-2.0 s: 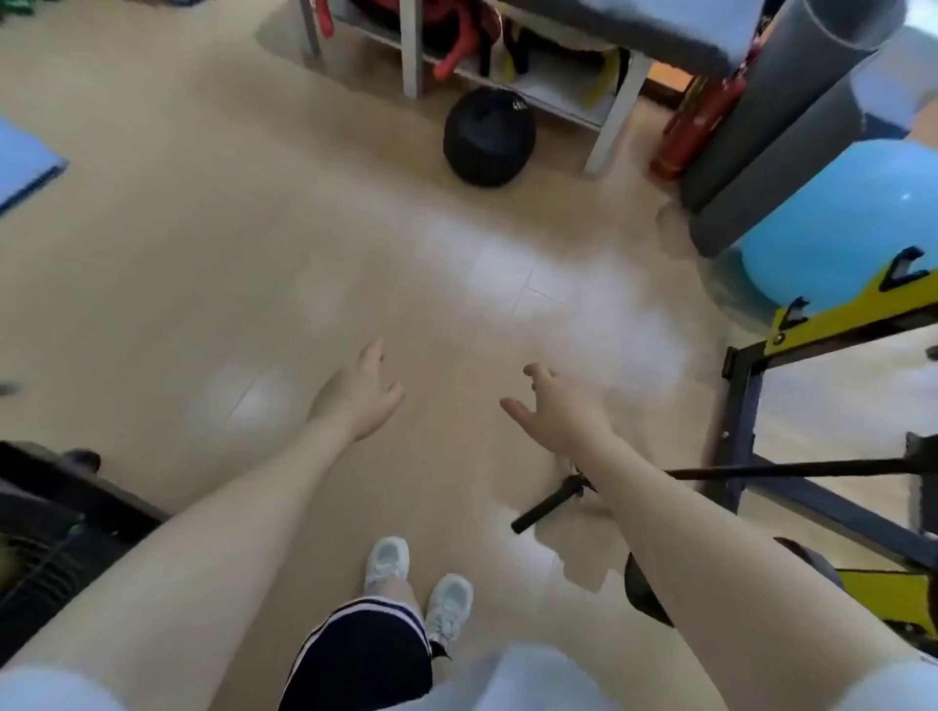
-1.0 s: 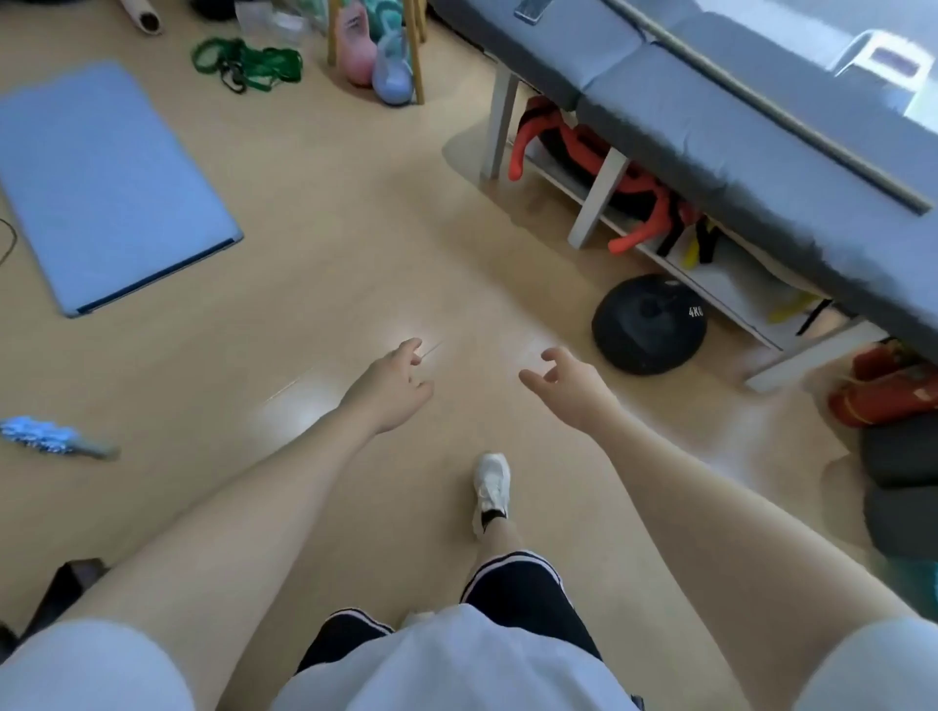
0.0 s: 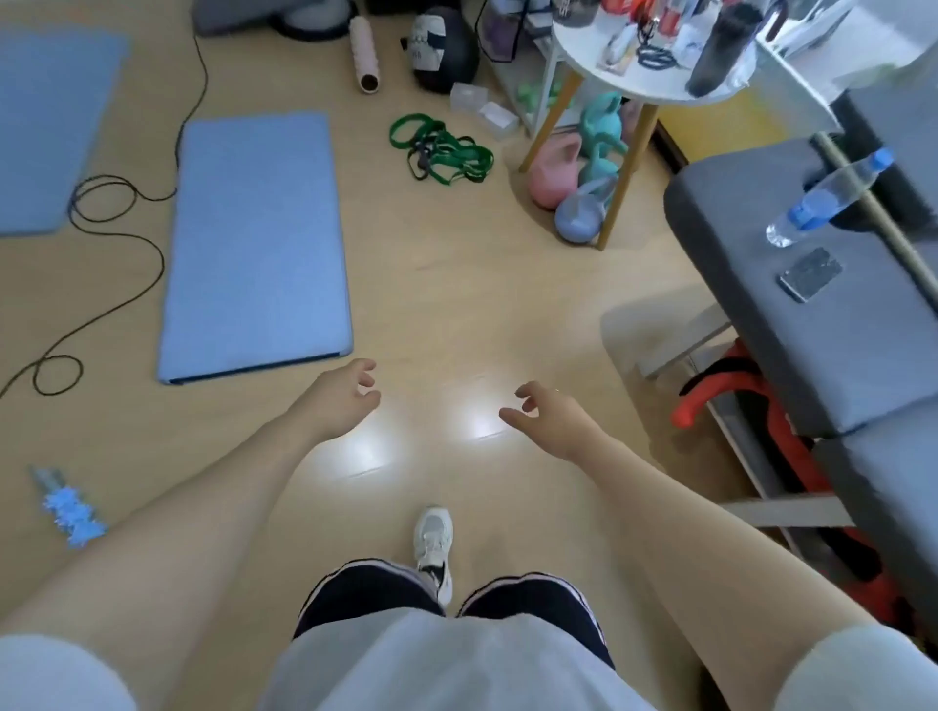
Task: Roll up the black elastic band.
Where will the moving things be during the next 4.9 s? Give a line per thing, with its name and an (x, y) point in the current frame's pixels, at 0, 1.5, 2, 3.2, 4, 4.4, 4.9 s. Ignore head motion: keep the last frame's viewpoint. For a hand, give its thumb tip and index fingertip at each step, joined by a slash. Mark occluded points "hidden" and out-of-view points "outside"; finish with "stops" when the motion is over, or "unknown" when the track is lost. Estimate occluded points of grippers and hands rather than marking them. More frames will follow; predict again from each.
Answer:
black elastic band: (432, 158) (432, 158) (432, 158) (432, 158) (432, 158) (432, 158) (436, 137)
green elastic band: (443, 148) (443, 148) (443, 148) (443, 148) (448, 149) (447, 142) (447, 121)
left hand: (378, 389)/(375, 360) outside outside outside (437, 124)/(446, 123) (433, 115)/(435, 114) (432, 93)/(441, 96)
right hand: (502, 408)/(517, 392) outside outside outside (443, 127)/(447, 130) (441, 128)/(444, 130) (435, 103)/(437, 107)

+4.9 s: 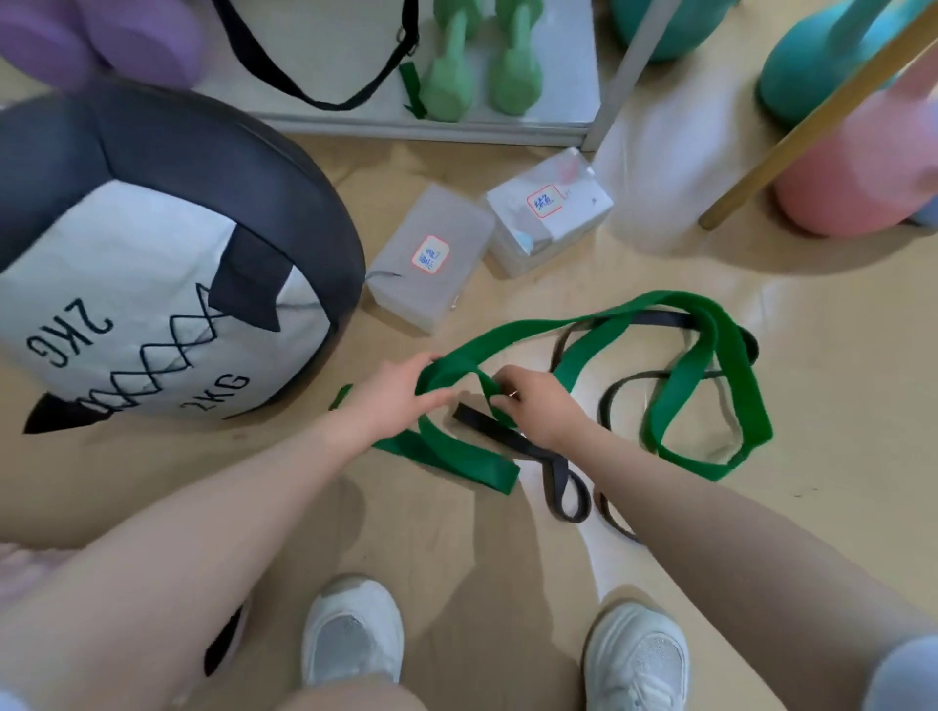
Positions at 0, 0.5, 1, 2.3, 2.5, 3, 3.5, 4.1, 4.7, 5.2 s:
black elastic band: (586, 428) (617, 437) (617, 437) (617, 437) (617, 437) (595, 403) (669, 395) (682, 400) (690, 384) (678, 385)
green elastic band: (572, 374) (566, 373) (567, 375) (494, 387) (486, 397) (466, 411) (507, 374) (548, 362) (572, 354) (529, 384)
left hand: (458, 391)/(444, 355) (619, 377)/(627, 325) (597, 369)/(590, 323) (536, 342)/(535, 321) (494, 349)/(519, 325) (445, 379)/(459, 343) (532, 329)/(565, 295) (594, 342)/(597, 292) (649, 397)/(654, 368) (526, 481)/(521, 442)
right hand: (493, 392)/(493, 387) (711, 377)/(722, 359) (686, 351)/(730, 337) (563, 397)/(544, 361) (601, 360)/(599, 354) (542, 401)/(553, 404) (721, 324)/(730, 324) (737, 357)/(754, 355) (686, 389)/(675, 360) (679, 419)/(669, 396)

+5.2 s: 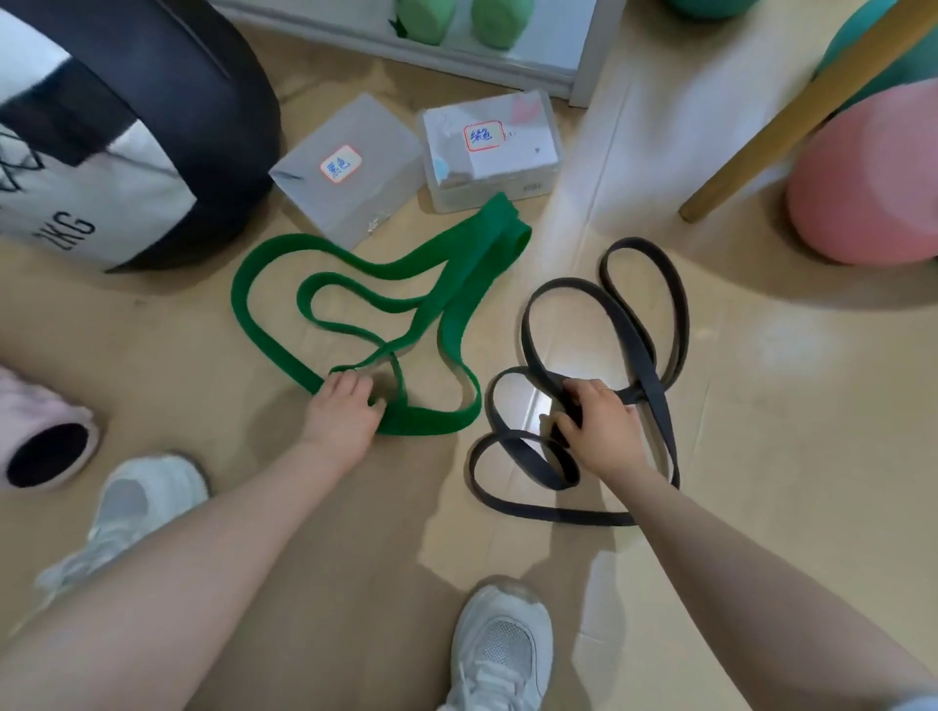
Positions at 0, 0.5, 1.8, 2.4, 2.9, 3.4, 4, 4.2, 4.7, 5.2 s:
black elastic band: (586, 381) (601, 396) (581, 380) (711, 225) hidden hidden hidden hidden hidden hidden
left hand: (361, 417)/(382, 382) (525, 450)/(524, 414) (600, 305)/(612, 297) (751, 103)/(827, 18) unknown
right hand: (556, 409)/(559, 384) (605, 451)/(592, 441) (635, 321)/(639, 290) (816, 61)/(821, 2) unknown

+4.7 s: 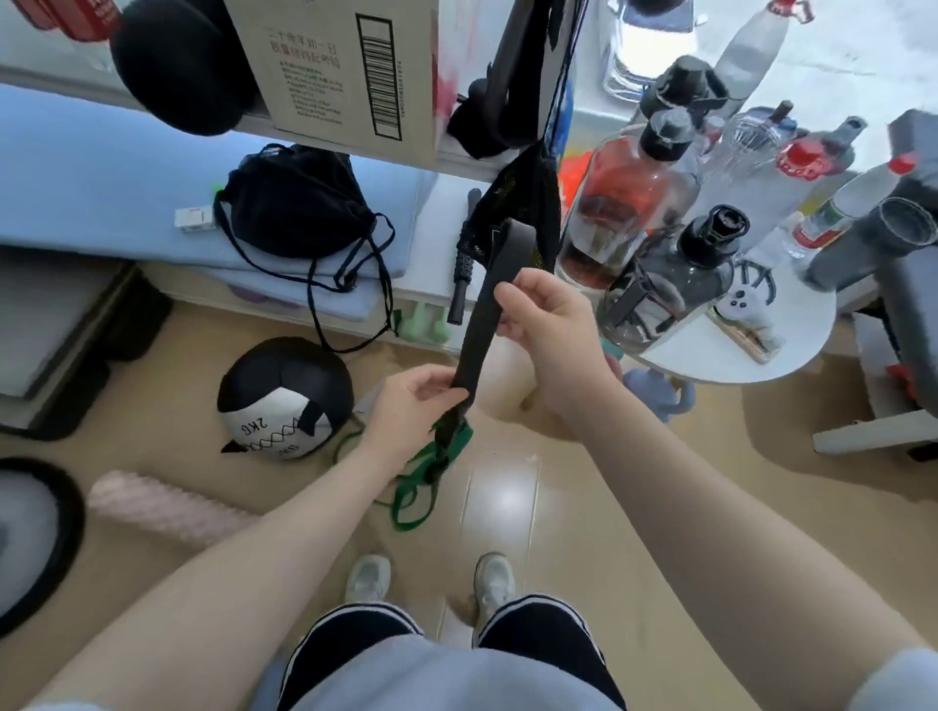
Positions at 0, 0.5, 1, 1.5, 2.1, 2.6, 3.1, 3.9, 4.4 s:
black elastic band: (475, 349) (471, 377) (463, 372) (440, 398) (433, 378) (455, 404) (426, 424) (446, 411) (432, 423)
left hand: (463, 391)/(472, 376) (456, 330)/(449, 315) (438, 310)/(440, 293) (419, 373)/(435, 370) (423, 378)/(427, 348) (439, 332)/(439, 319) (421, 382)/(434, 378) (436, 367)/(438, 347) (401, 364)/(403, 341)
right hand: (496, 290)/(492, 297) (490, 395)/(461, 388) (471, 378)/(455, 373) (438, 348)/(435, 333) (442, 333)/(427, 322) (475, 397)/(449, 390) (425, 342)/(422, 356) (471, 418)/(436, 401) (447, 387)/(422, 369)

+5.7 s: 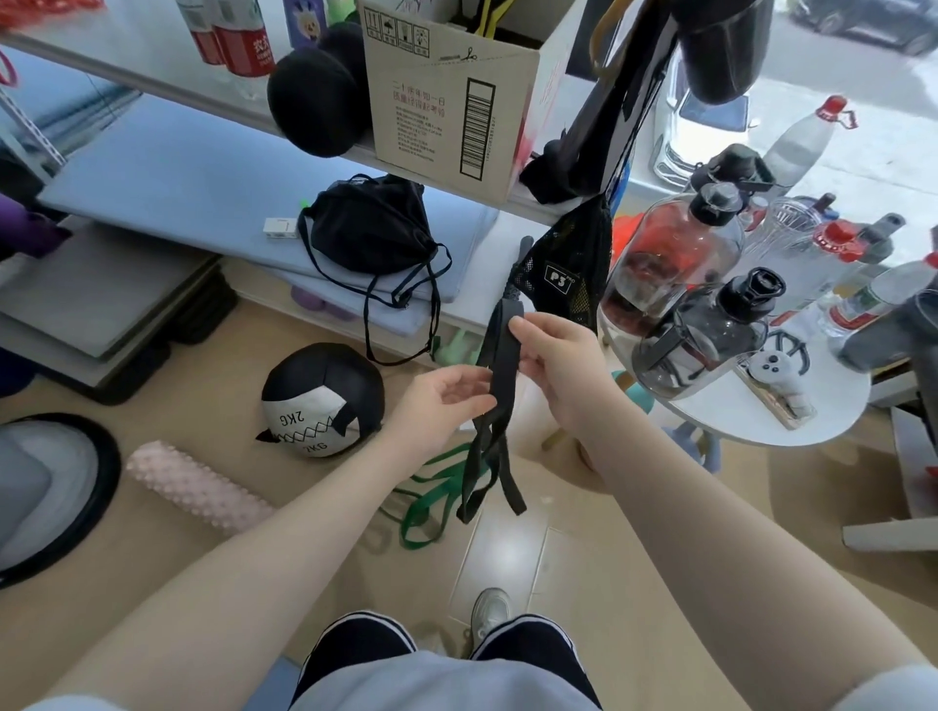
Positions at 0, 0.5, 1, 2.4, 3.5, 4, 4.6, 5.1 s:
black elastic band: (495, 410) (506, 393) (485, 397) (510, 413) (476, 405) (478, 457) (479, 422) (435, 388)
left hand: (494, 397)/(502, 378) (502, 342)/(508, 340) (491, 337)/(496, 326) (498, 406)/(509, 397) (468, 335)/(473, 333) (487, 419)/(491, 404) (466, 385)/(461, 380) (397, 349)/(392, 346)
right hand: (510, 324)/(501, 324) (535, 373)/(519, 373) (513, 367)/(500, 344) (534, 350)/(530, 359) (478, 401)/(484, 393) (483, 403)/(485, 409) (514, 411)/(494, 430) (504, 429)/(507, 429)

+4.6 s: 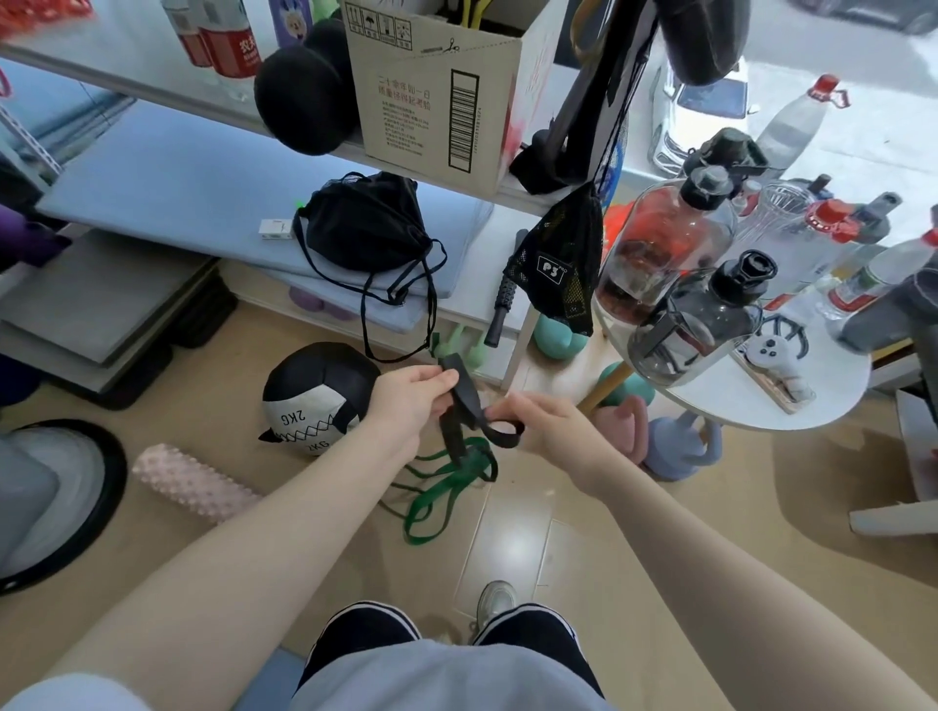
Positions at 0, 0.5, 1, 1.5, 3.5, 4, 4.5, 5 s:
black elastic band: (469, 410) (425, 378) (400, 393) (389, 385) (456, 464) (471, 475) (471, 477) (471, 488)
left hand: (455, 374)/(451, 371) (386, 341)/(381, 339) (371, 350)/(361, 346) (357, 340)/(356, 332) (493, 501)/(497, 501) (519, 510)/(524, 507) (521, 524)/(515, 521) (495, 537)/(493, 533)
right hand: (503, 399)/(483, 418) (494, 418)/(497, 417) (472, 415)/(469, 403) (446, 407)/(445, 377) (538, 494)/(530, 501) (541, 520)/(538, 516) (529, 512)/(517, 507) (501, 528)/(506, 531)

